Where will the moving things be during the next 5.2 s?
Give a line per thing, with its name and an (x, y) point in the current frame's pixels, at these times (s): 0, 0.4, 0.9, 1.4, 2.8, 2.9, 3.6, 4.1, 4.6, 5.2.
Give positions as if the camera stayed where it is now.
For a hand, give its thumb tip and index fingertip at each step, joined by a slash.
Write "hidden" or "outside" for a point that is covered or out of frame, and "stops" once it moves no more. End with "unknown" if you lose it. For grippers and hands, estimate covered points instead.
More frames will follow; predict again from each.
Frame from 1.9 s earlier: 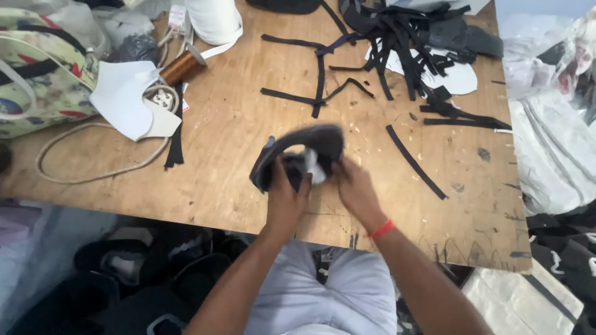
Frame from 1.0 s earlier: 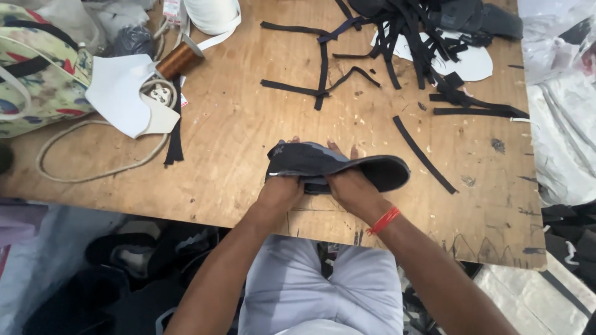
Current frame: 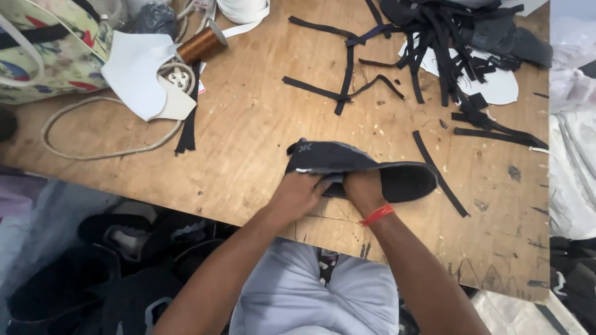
black shoe upper with grey lining: outside outside outside outside outside outside outside outside outside (371, 208)
left hand: (328, 183)/(327, 173) (326, 172)/(327, 166) (331, 186)/(336, 174) (337, 202)/(333, 175) (350, 245)/(337, 208) (345, 260)/(324, 251) (301, 164)/(310, 154) (311, 101)/(312, 102) (319, 101)/(318, 101) (345, 209)/(368, 187)
right hand: (349, 171)/(349, 159) (340, 175)/(336, 162) (353, 176)/(346, 167) (357, 190)/(350, 177) (326, 202)/(316, 192) (325, 200)/(314, 193) (347, 196)/(338, 195) outside outside (410, 230)/(400, 203)

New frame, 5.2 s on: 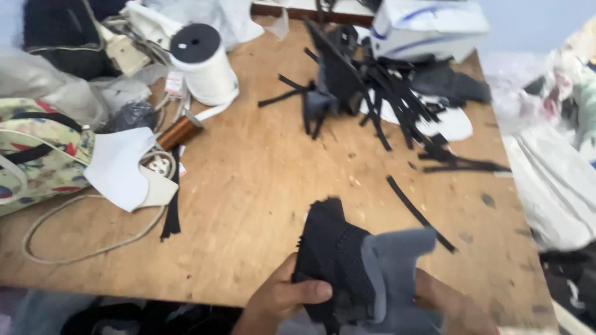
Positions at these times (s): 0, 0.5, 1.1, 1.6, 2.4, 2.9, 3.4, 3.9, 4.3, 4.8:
black shoe upper with grey lining: (359, 270) (348, 285) (295, 199) (328, 214) (330, 209) (331, 214) (330, 215) (323, 191) (335, 200) (343, 231)
left hand: (324, 291)/(346, 258) (333, 333)/(340, 300) (320, 239)/(330, 209) (332, 258)/(319, 241) (310, 257)/(315, 245) (311, 257)/(313, 239) (322, 255)/(322, 241) (338, 254)/(324, 233) (333, 255)/(325, 236) (346, 244)/(342, 224)
right hand: (398, 292)/(382, 264) (419, 315)/(407, 292) (326, 322)/(321, 315) (347, 234)/(339, 225) (339, 220)/(334, 210) (340, 233)/(338, 213) (339, 233)/(339, 234) (318, 209)/(313, 206) (328, 220)/(326, 215) (344, 238)/(337, 221)

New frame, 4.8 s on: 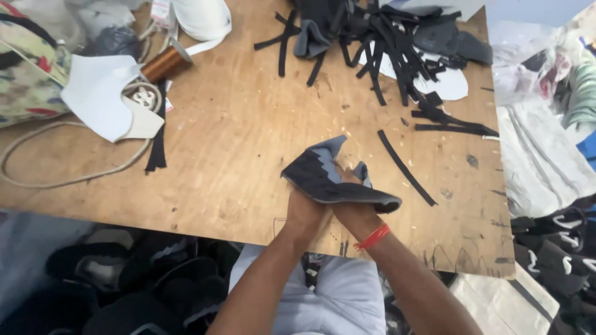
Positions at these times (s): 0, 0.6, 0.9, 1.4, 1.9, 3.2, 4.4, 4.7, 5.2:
black shoe upper with grey lining: (333, 181) (338, 175) (343, 142) (321, 141) (311, 171) (322, 153) (323, 179) (339, 172) (283, 163)
left hand: (335, 192)/(333, 173) (332, 191)/(339, 169) (335, 167)/(333, 165) (306, 178)/(309, 172) (288, 212)/(289, 206) (313, 180)/(318, 170) (305, 219)/(308, 215) (324, 213)/(332, 198) (288, 180)/(288, 178)
right hand: (333, 187)/(328, 170) (331, 189)/(327, 175) (331, 210)/(327, 188) (333, 202)/(326, 191) (319, 201)/(319, 185) (328, 189)/(326, 170) (332, 207)/(330, 200) (346, 192)/(338, 178) (312, 197)/(313, 168)

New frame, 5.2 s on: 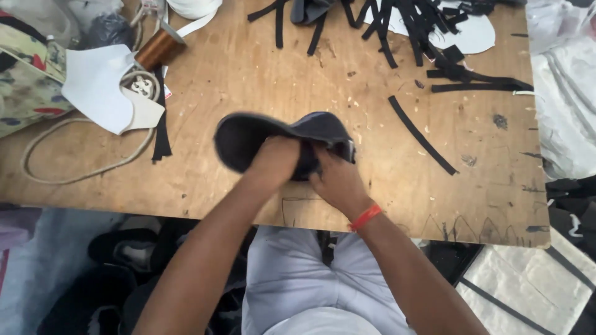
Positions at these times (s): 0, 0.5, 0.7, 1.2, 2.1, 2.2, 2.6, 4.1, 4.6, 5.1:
black shoe upper with grey lining: (284, 138) (282, 140) (283, 143) (280, 143) (285, 146) (288, 146) (289, 145) (306, 150) (300, 142) (298, 147)
left hand: (291, 155)/(291, 153) (294, 147)/(303, 137) (297, 147)/(302, 141) (288, 152)/(292, 150) (294, 152)/(295, 146) (298, 153)/(301, 143) (301, 166)/(307, 151) (318, 160)/(326, 147) (309, 155)/(312, 152) (312, 151)/(316, 139)
right hand: (317, 171)/(316, 141) (313, 157)/(323, 158) (322, 160)/(314, 146) (313, 160)/(319, 156) (320, 152)/(330, 158) (324, 154)/(329, 155) (327, 167)/(318, 153) (341, 166)/(332, 155) (321, 169)/(326, 162) (325, 177)/(323, 169)

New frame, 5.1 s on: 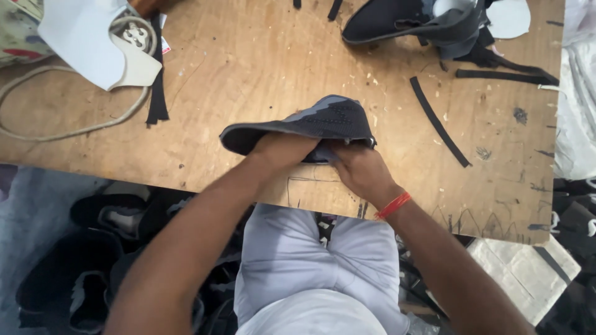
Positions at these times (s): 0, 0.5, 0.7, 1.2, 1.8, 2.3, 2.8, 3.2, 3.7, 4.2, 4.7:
black shoe upper with grey lining: (307, 126) (308, 142) (309, 140) (315, 139) (297, 144) (330, 149) (353, 142) (360, 141) (359, 139) (353, 138) (351, 138)
left hand: (322, 132)/(326, 118) (305, 147)/(308, 126) (304, 157)/(310, 128) (317, 185)/(315, 168) (320, 183)/(330, 157) (337, 171)/(329, 136) (330, 158)/(328, 138) (331, 139)/(332, 135) (334, 134)/(334, 130) (319, 148)/(315, 137) (317, 146)/(319, 126)
right hand: (333, 160)/(332, 151) (313, 189)/(326, 152) (311, 197)/(322, 147) (317, 157)/(308, 139) (329, 139)/(342, 100) (321, 230)/(323, 232) (341, 150)/(338, 137) (340, 146)/(337, 131) (335, 142)/(333, 131) (345, 144)/(338, 130) (321, 154)/(328, 125)

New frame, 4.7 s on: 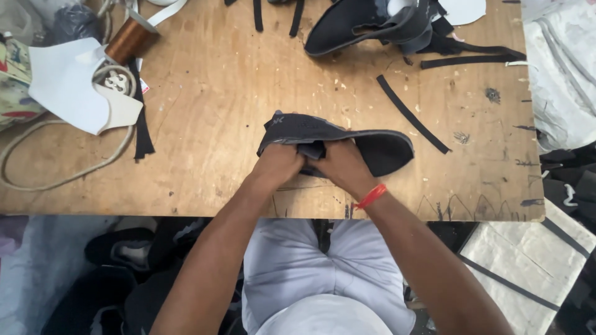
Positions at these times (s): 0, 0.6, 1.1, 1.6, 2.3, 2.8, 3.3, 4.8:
black shoe upper with grey lining: (374, 24) (374, 24) (374, 24) (374, 24) (374, 24) (374, 24) (374, 24) (336, 222)
left hand: (301, 152)/(301, 134) (299, 166)/(304, 151) (306, 161)/(310, 146) (313, 175)/(313, 150) (334, 192)/(317, 150) (323, 224)/(321, 172) (320, 205)/(344, 172) (289, 225)/(300, 187)
right hand: (302, 158)/(306, 131) (329, 139)/(325, 125) (331, 138)/(330, 127) (344, 154)/(334, 147) (342, 181)/(324, 168) (343, 149)/(341, 141) (301, 172)/(302, 156) (369, 185)/(359, 156)

